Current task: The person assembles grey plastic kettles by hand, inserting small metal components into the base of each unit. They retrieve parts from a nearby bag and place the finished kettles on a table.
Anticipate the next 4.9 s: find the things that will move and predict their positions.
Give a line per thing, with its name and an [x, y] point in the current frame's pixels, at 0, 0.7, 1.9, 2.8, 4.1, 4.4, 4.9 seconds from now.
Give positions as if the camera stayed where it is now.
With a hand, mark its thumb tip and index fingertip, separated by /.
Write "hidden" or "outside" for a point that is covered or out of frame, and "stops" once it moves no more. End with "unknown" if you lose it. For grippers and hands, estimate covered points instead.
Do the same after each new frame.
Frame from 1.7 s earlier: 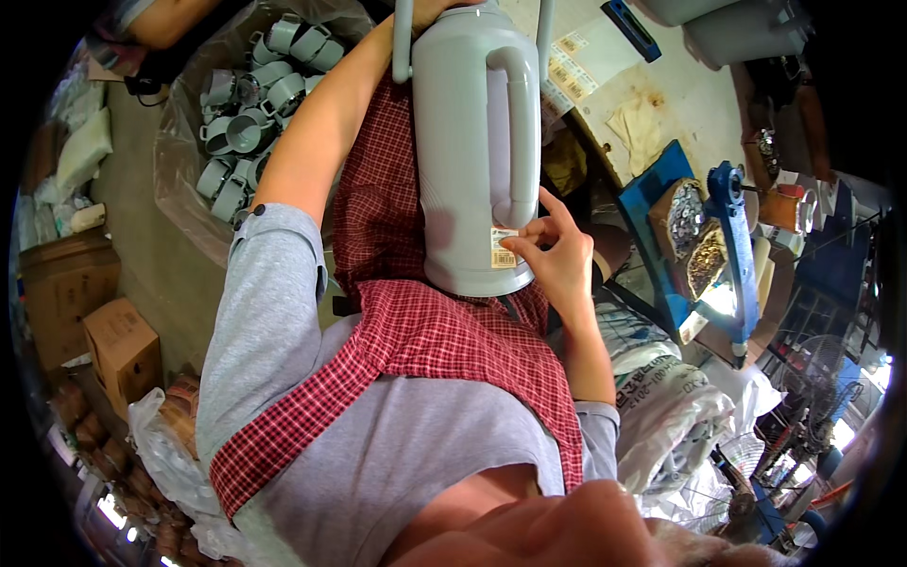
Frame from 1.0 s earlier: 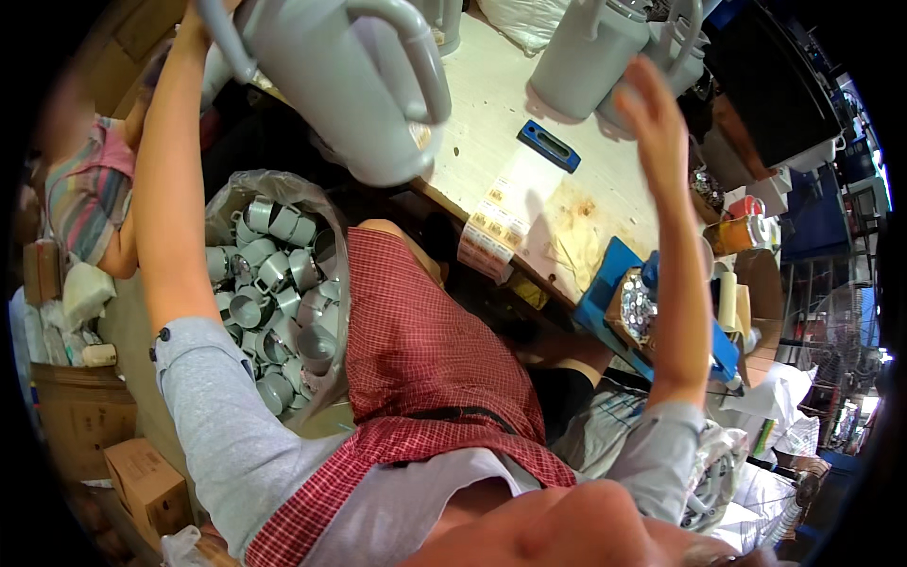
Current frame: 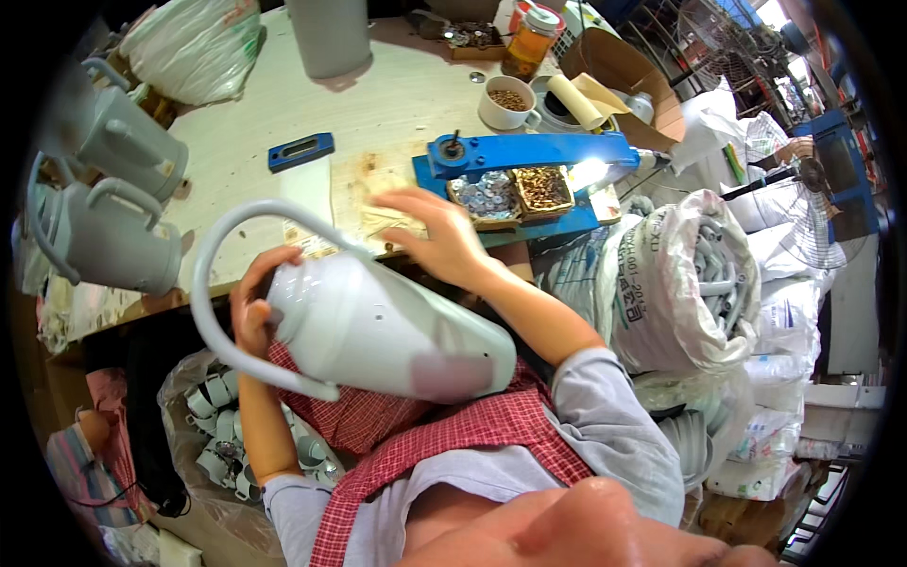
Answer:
grey plastic kettle: [385, 326] [389, 335] [391, 335] [368, 342] [503, 209] [504, 212] [441, 183]
left hand: [257, 309]/[295, 261] [289, 284]/[308, 256] [295, 289]/[288, 249] [202, 359]/[216, 336] [373, 206]/[389, 198] [374, 214]/[383, 211] [330, 196]/[347, 185]
right hand: [388, 235]/[378, 201] [541, 190]/[543, 187] [488, 201]/[486, 193] [474, 131]/[473, 118] [614, 210]/[610, 191] [610, 211]/[605, 197] [692, 265]/[699, 247]

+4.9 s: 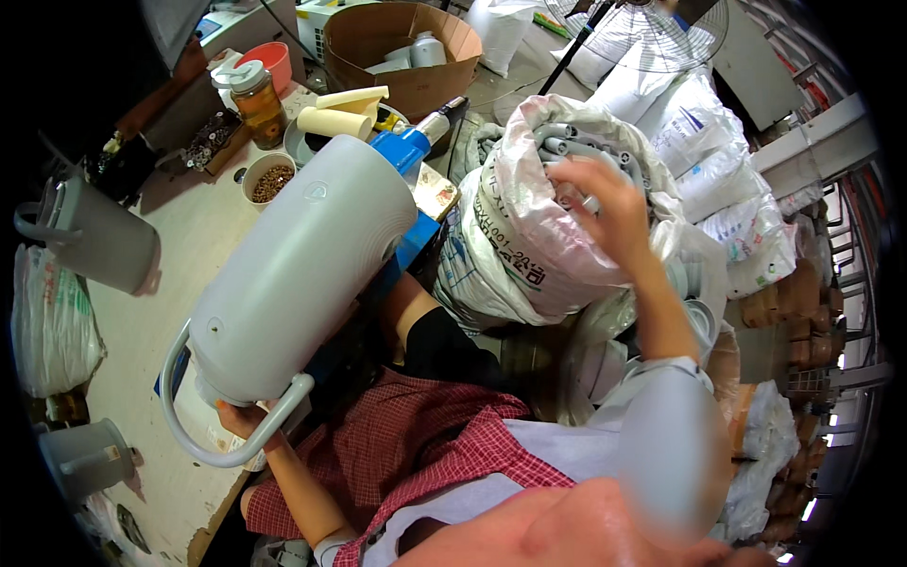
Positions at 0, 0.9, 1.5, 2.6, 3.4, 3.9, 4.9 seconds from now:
grey plastic kettle: [300, 269] [303, 283] [255, 314] [252, 320] [259, 407] [285, 433] [281, 432]
grey plastic side handle: [584, 198] [351, 166] [226, 290] [228, 287] [146, 398] [190, 427] [182, 433]
left hand: [215, 402]/[220, 375] [266, 380]/[241, 357] [275, 372]/[237, 351] [264, 380]/[248, 357] [224, 559]/[213, 523] outside/[248, 547] outside/[246, 552]
right hand: [555, 206]/[548, 185] [357, 193]/[315, 164] [246, 300]/[212, 296] [247, 308]/[217, 294] [371, 245]/[361, 240] [378, 230]/[372, 222] [235, 315]/[237, 307]

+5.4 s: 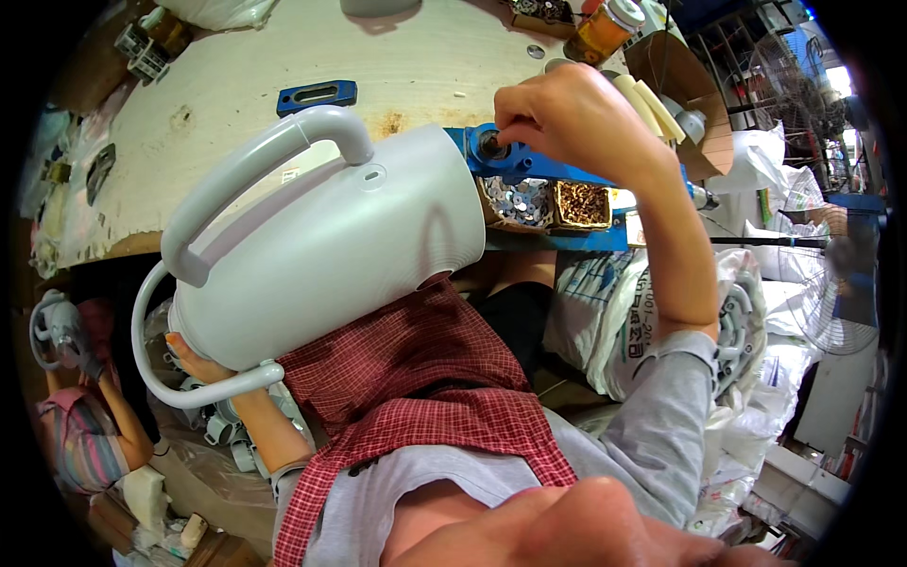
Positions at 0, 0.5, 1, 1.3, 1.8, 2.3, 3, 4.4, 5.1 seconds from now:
grey plastic kettle: [333, 248] [335, 251] [321, 254] [335, 254] [338, 244] [403, 200] [415, 189] [369, 186] [283, 160]
grey plastic side handle: [252, 160] [260, 160] [249, 165] [260, 167] [255, 156] [368, 103] [393, 96] [327, 88] [182, 87]
left hand: [168, 336]/[187, 298] [173, 329]/[194, 298] [170, 339]/[192, 310] [175, 328]/[197, 299] [175, 323]/[193, 291] [195, 255]/[230, 226] [219, 227]/[259, 238] [251, 193]/[280, 185] [297, 196]/[323, 185]
right hand: [505, 133]/[515, 122] [514, 152]/[517, 109] [527, 211]/[520, 204] [536, 211]/[531, 205] [539, 128]/[532, 114] [556, 209]/[572, 191] [584, 156]/[610, 99] [463, 118]/[461, 75] [671, 431]/[673, 437]

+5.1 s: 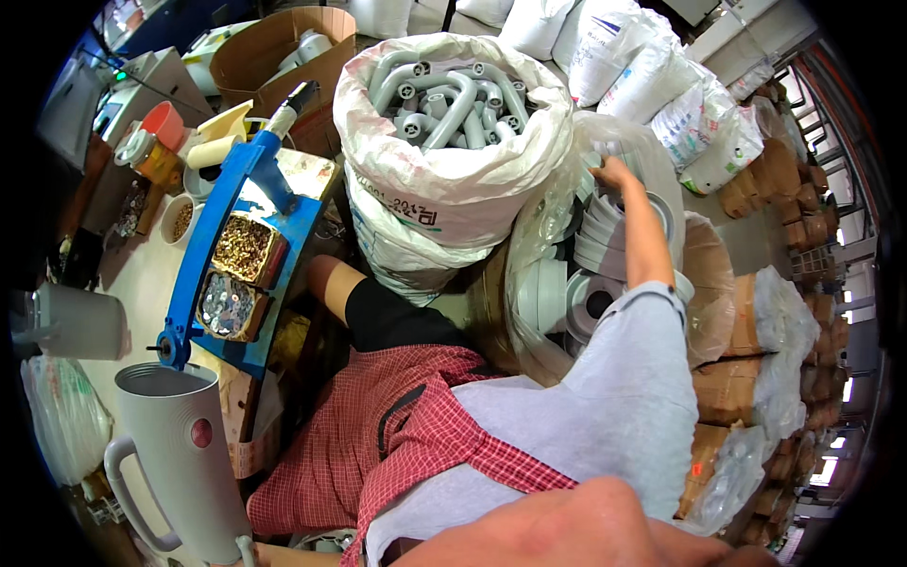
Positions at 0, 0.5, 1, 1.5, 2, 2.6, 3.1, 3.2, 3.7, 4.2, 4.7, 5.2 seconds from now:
grey plastic kettle: [181, 461] [248, 478] [257, 482] [291, 513] [351, 539] [311, 509] [321, 466] [322, 468] [316, 463] [315, 466] outside outside
grey plastic kettle: [78, 322] [78, 322] [78, 322] [78, 322] [78, 322] [78, 322] [78, 322] [78, 322] [78, 322] [78, 322] [78, 322] [101, 446]
grey plastic side handle: [125, 499] [186, 533] [218, 539] outside [384, 501] [302, 483] [286, 450] [289, 453] [284, 446] [282, 446] [154, 550] [138, 538]
round grey kettle base: hidden [622, 106] [232, 340] [235, 361] [340, 379] [407, 416] [420, 385] [421, 387] [416, 381] [415, 383] [231, 512] [203, 533]
small barcode sticker: hidden hidden hidden hidden hidden [210, 458] [356, 463] [356, 466] [352, 463] [360, 432] [197, 519] hidden
left hand: [205, 462]/[207, 440] [237, 526]/[231, 505] outside/[293, 566] outside outside [247, 566]/[253, 560] [242, 534]/[241, 517] [241, 533]/[240, 517] [237, 528]/[251, 530] [239, 532]/[244, 523] unknown
right hand: [587, 171]/[598, 169] [605, 99]/[623, 84] [265, 465]/[195, 451] [270, 483]/[224, 468] [276, 458]/[280, 450] [209, 454]/[203, 450] [344, 459]/[325, 459] [342, 461]/[323, 461] [336, 462]/[314, 464] [357, 460]/[298, 464] unknown

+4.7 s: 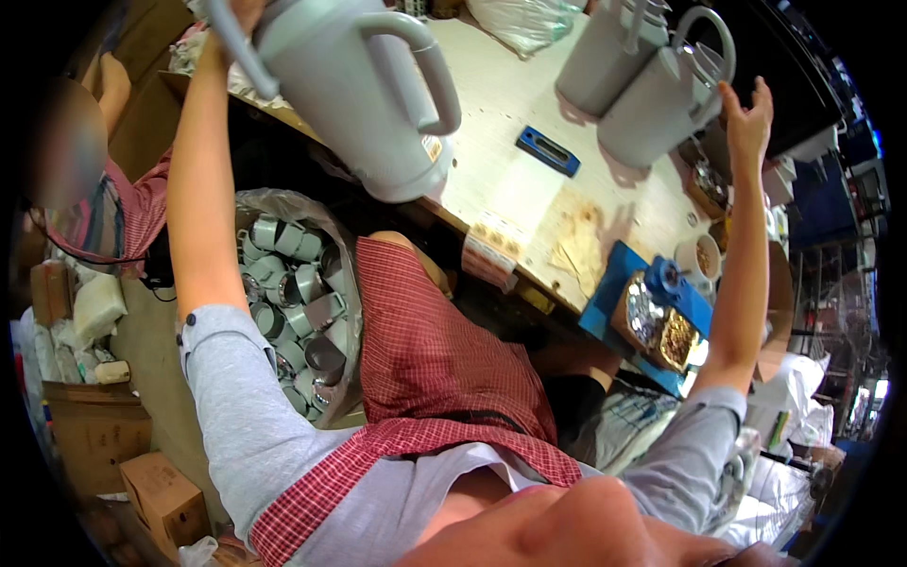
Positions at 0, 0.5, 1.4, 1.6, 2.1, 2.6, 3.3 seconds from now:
grey plastic kettle: [357, 92] [397, 64] stops
grey plastic kettle: [662, 106] [666, 155] [480, 322] [483, 306] [469, 314] [448, 304] [461, 295]
grey plastic side handle: [429, 60] [444, 43] stops
round grey kettle base: [414, 184] [386, 123] stops
left hand: outside/[262, 7] outside [516, 233]/[530, 219] [475, 195]/[488, 178] [384, 196]/[413, 180] [340, 216]/[366, 192] [338, 215]/[360, 191]
right hand: [722, 81]/[759, 77] [825, 103]/[799, 74] [673, 342]/[677, 338] [686, 323]/[688, 318] [671, 264]/[679, 268] [639, 330]/[637, 322] [689, 312]/[697, 304]

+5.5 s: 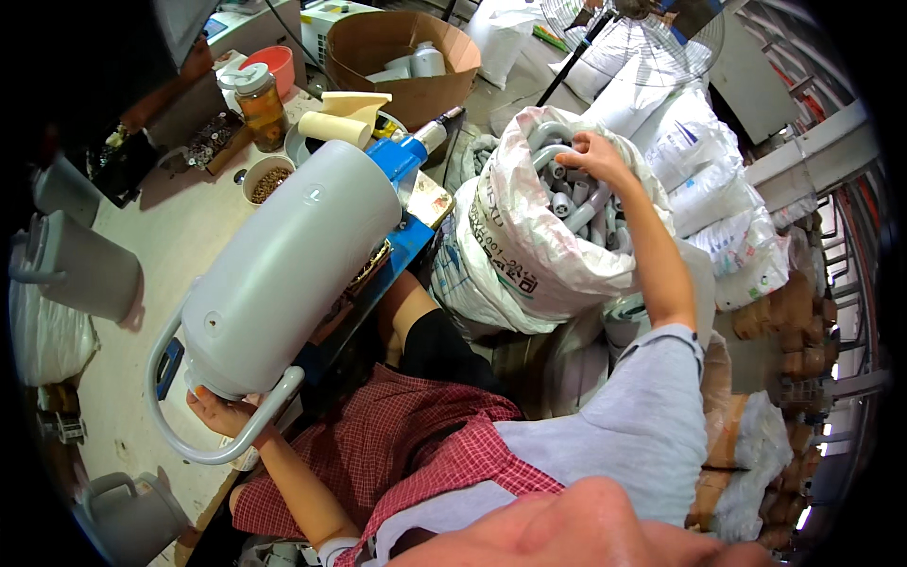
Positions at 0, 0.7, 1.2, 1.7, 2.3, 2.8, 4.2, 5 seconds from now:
grey plastic kettle: [288, 269] [290, 267] [272, 290] [252, 317] [263, 307] [260, 307] [258, 322] [231, 379]
grey plastic side handle: [560, 153] [597, 119] [267, 222] [231, 287] [300, 218] [219, 295] [224, 296] [137, 357]
left hand: [195, 389]/[197, 381] [196, 385]/[199, 374] [258, 366]/[229, 343] [269, 368]/[233, 346] [269, 369]/[231, 341] [273, 362]/[237, 339] [276, 370]/[240, 343] [187, 517]/[180, 486]
right hand: [565, 159]/[571, 139] [570, 113]/[577, 105] [283, 232]/[242, 207] [252, 288]/[209, 288] [256, 220]/[242, 184] [239, 294]/[199, 298] [243, 294]/[204, 303] [320, 272]/[313, 262]

